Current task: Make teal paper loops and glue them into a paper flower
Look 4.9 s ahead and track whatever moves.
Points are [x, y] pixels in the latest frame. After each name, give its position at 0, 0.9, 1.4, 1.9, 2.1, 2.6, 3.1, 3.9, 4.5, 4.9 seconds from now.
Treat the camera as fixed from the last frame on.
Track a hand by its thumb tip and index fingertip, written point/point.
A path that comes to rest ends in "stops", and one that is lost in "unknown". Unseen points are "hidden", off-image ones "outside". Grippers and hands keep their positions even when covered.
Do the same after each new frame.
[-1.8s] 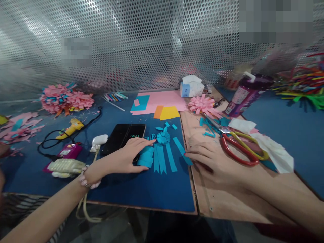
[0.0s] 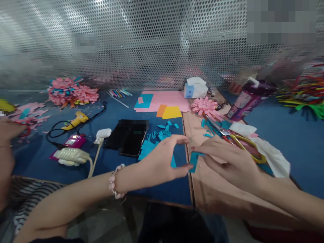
teal paper strip: [194, 161] hidden hidden [58, 69] [95, 64] [147, 95] [145, 109] [151, 120] stops
yellow hot glue gun: [77, 121] [77, 121] [77, 121] [80, 68] [116, 62] [179, 89] [182, 134] [174, 141] stops
right hand: [204, 153]/[192, 152] [188, 144]/[180, 134] [188, 145]/[179, 136] [182, 145]/[170, 138] [160, 122]/[154, 110] [163, 96]/[158, 89] [173, 145]/[167, 148] [167, 148]/[168, 157] stops

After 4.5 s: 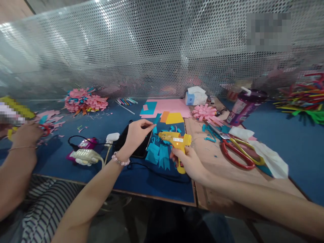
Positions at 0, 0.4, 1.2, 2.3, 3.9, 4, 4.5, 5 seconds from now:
teal paper strip: [156, 124] [155, 124] [155, 124] [155, 124] [131, 99] [136, 101] [147, 106] [169, 132]
yellow hot glue gun: [177, 143] [177, 143] [177, 143] [179, 143] hidden hidden hidden [100, 123]
left hand: [156, 126]/[154, 126] [155, 125]/[153, 126] [155, 125]/[153, 126] [154, 125]/[153, 126] [136, 105]/[135, 109] [140, 106]/[138, 110] [150, 111]/[147, 113] [171, 135]/[164, 137]

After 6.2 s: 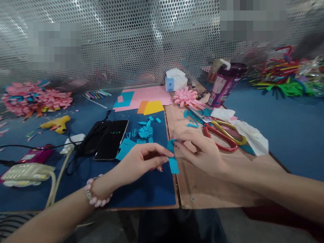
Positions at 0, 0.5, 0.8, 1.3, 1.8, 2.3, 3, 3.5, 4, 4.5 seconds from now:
teal paper strip: [173, 157] [174, 153] [175, 153] [174, 150] [175, 154] [173, 152] [173, 151] [173, 153] stops
left hand: [169, 159]/[172, 157] [173, 166]/[172, 165] [173, 168]/[172, 167] [170, 164]/[168, 163] [172, 163]/[170, 162] [168, 158]/[167, 158] [169, 160]/[169, 159] [169, 159]/[170, 159] [169, 158]/[169, 157] [169, 157]/[168, 156]
right hand: [178, 144]/[173, 141] [180, 142]/[175, 139] [182, 142]/[177, 141] [182, 146]/[174, 141] [187, 154]/[177, 153] [184, 154]/[176, 152] [182, 153]/[177, 150] [182, 153]/[176, 153] [181, 155]/[175, 153] [181, 160]/[177, 155]

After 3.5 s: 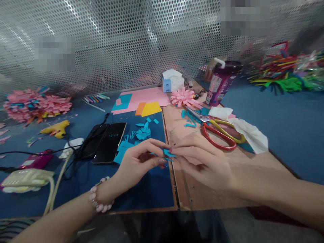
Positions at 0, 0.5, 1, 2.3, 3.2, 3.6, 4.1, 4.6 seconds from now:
right hand: [177, 154]/[171, 154] [176, 156]/[170, 154] [176, 161]/[171, 156] [175, 160]/[171, 161] [177, 160]/[175, 157] [177, 160]/[176, 159] stops

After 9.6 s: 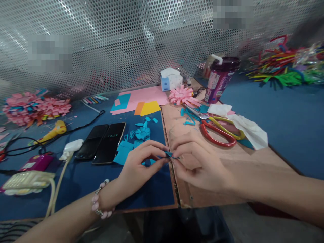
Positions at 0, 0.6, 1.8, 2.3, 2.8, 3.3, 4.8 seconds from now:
left hand: [166, 159]/[166, 160] [166, 160]/[166, 160] [153, 159]/[162, 154] [156, 161]/[163, 148] [161, 158]/[160, 133] [163, 159]/[164, 140] [164, 164]/[163, 147]
right hand: [177, 158]/[174, 158] [177, 156]/[176, 159] [173, 138]/[174, 155] [168, 164]/[170, 163] [167, 163]/[172, 163] [168, 165]/[171, 164] [178, 162]/[175, 164]

